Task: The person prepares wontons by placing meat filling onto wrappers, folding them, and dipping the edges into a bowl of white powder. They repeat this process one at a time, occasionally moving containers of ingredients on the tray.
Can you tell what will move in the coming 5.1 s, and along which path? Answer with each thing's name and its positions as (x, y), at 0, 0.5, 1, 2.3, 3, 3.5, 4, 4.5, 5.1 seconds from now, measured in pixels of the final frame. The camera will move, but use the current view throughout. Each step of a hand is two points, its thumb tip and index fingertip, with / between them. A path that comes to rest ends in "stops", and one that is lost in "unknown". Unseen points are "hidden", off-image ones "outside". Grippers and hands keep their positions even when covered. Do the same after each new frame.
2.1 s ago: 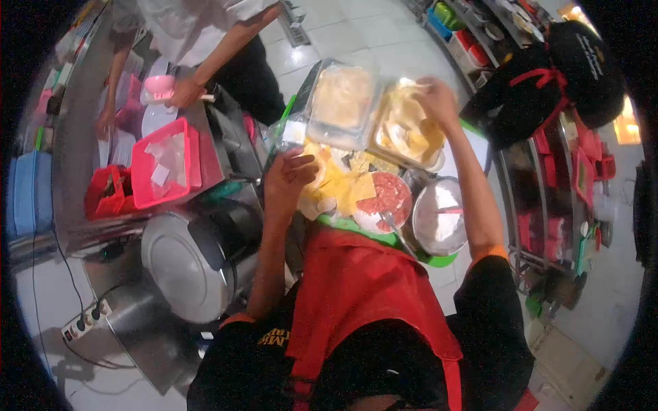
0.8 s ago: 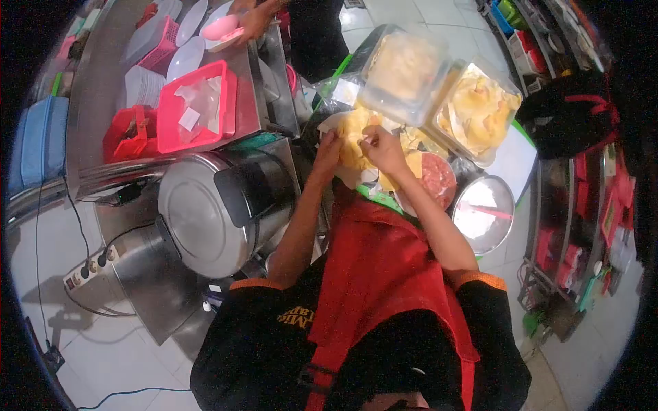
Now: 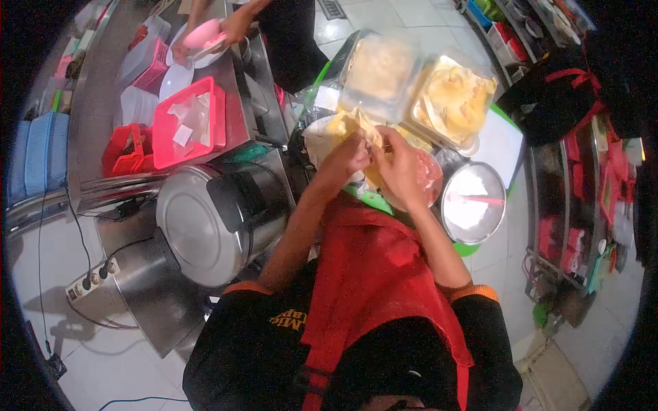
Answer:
stack of yellow wonton wrappers: (362, 134) (345, 156) (309, 185) (322, 198) (332, 179) (363, 168) (339, 159) (330, 169) (343, 174)
left hand: (369, 159)/(371, 145) (344, 145)/(348, 137) (300, 175)/(301, 167) (313, 190)/(316, 179) (321, 169)/(329, 158) (356, 166)/(368, 143) (326, 155)/(326, 139) (319, 163)/(318, 146) (326, 167)/(327, 151)
right hand: (371, 148)/(378, 131) (364, 150)/(362, 132) (337, 147)/(349, 135) (377, 131)/(358, 120) (389, 154)/(376, 131) (369, 155)/(358, 132) (383, 184)/(388, 171) (387, 178)/(389, 173) (436, 175)/(427, 156)

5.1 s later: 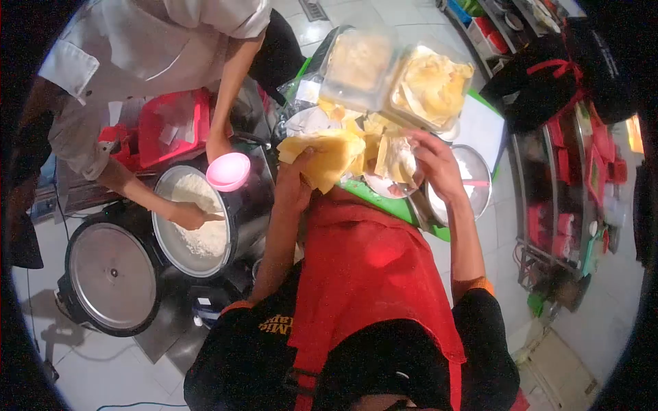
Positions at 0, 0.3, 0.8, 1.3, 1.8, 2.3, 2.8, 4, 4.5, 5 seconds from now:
stack of yellow wonton wrappers: (325, 157) (350, 146) (368, 164) (363, 172) (367, 190) (346, 186) (339, 175) (399, 170) (392, 174) (390, 170)
left hand: (308, 149)/(308, 136) (341, 147)/(336, 124) (357, 139)/(368, 126) (361, 164)/(361, 141) (354, 174)/(355, 154) (327, 173)/(328, 153) (322, 166)/(322, 144) (383, 151)/(384, 123) (390, 153)/(390, 139) (383, 146)/(388, 135)
right hand: (416, 152)/(407, 134) (441, 156)/(435, 144) (381, 141)/(381, 133) (378, 160)/(378, 138) (406, 155)/(413, 135) (426, 75)/(431, 59) (477, 98)/(479, 89) (431, 157)/(431, 137) (423, 157)/(420, 139) (416, 169)/(416, 148)

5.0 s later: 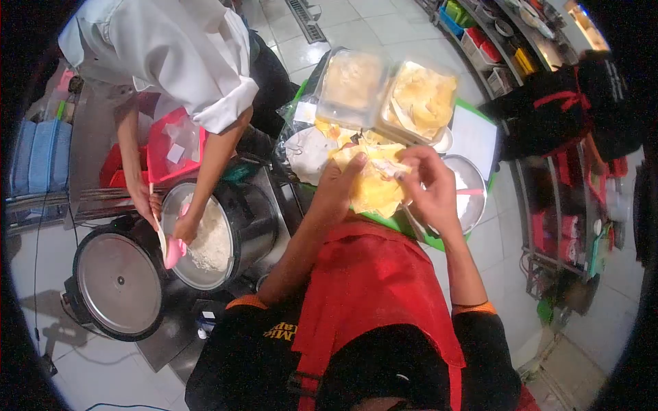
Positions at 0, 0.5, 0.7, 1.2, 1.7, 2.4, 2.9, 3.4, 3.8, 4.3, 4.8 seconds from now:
stack of yellow wonton wrappers: (374, 180) (382, 183) (383, 182) (390, 189) (361, 170) (360, 167) (366, 170) (376, 155) (381, 158) (380, 153) (389, 168)
left hand: (365, 157)/(372, 148) (377, 162)/(380, 159) (379, 161)/(383, 160) (382, 178)/(380, 170) (347, 157)/(348, 149) (355, 153)/(349, 135) (365, 151)/(365, 141) (366, 155)/(364, 148) (374, 159)/(368, 151) (369, 148)/(364, 145) (381, 156)/(387, 153)
right hand: (400, 178)/(398, 157) (412, 165)/(416, 152) (406, 168)/(415, 153) (396, 177)/(403, 149) (415, 135)/(422, 110) (373, 149)/(367, 131) (387, 158)/(380, 138) (392, 175)/(380, 157) (390, 184)/(382, 176) (398, 190)/(394, 181) (416, 157)/(417, 140)

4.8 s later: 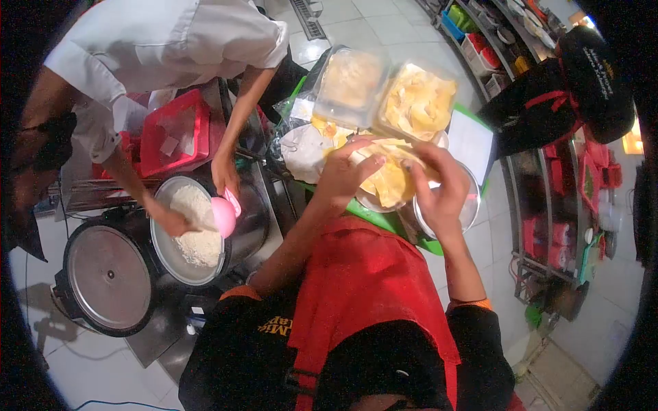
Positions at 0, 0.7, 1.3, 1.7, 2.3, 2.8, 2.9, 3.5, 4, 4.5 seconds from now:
stack of yellow wonton wrappers: (388, 171) (391, 180) (388, 176) (394, 172) (398, 176) (398, 172) (399, 172) (393, 179) (399, 174) (401, 175)
left hand: (380, 158)/(386, 155) (374, 160)/(390, 162) (372, 156)/(386, 164) (378, 153)/(391, 145) (392, 172)/(393, 171) (385, 166)/(392, 167) (387, 167)/(393, 172) (390, 172)/(391, 172) (375, 158)/(389, 151) (390, 165)/(394, 162)
right hand: (415, 161)/(418, 144) (428, 159)/(441, 145) (404, 186)/(411, 176) (401, 186)/(412, 175) (409, 178)/(414, 171) (401, 183)/(410, 172) (400, 184)/(410, 171) (406, 182)/(416, 161) (448, 163)/(450, 150) (413, 174)/(426, 160)

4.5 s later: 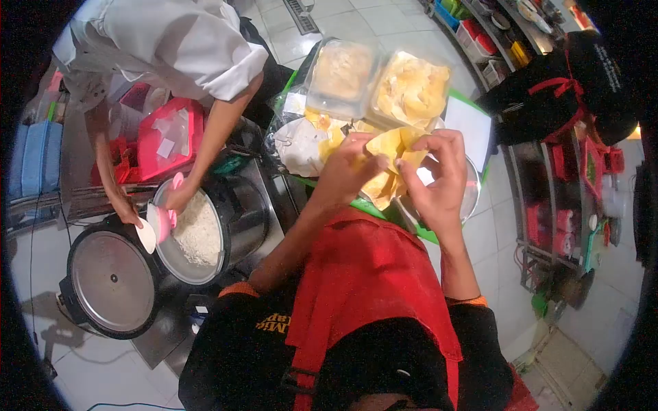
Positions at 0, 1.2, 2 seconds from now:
stack of yellow wonton wrappers: (391, 162) (402, 162) (409, 180)
left hand: (379, 153)/(384, 150) (393, 172)/(388, 153) (397, 187)/(399, 175)
right hand: (403, 161)/(416, 146) (417, 171)/(418, 144) (421, 189)/(422, 158)

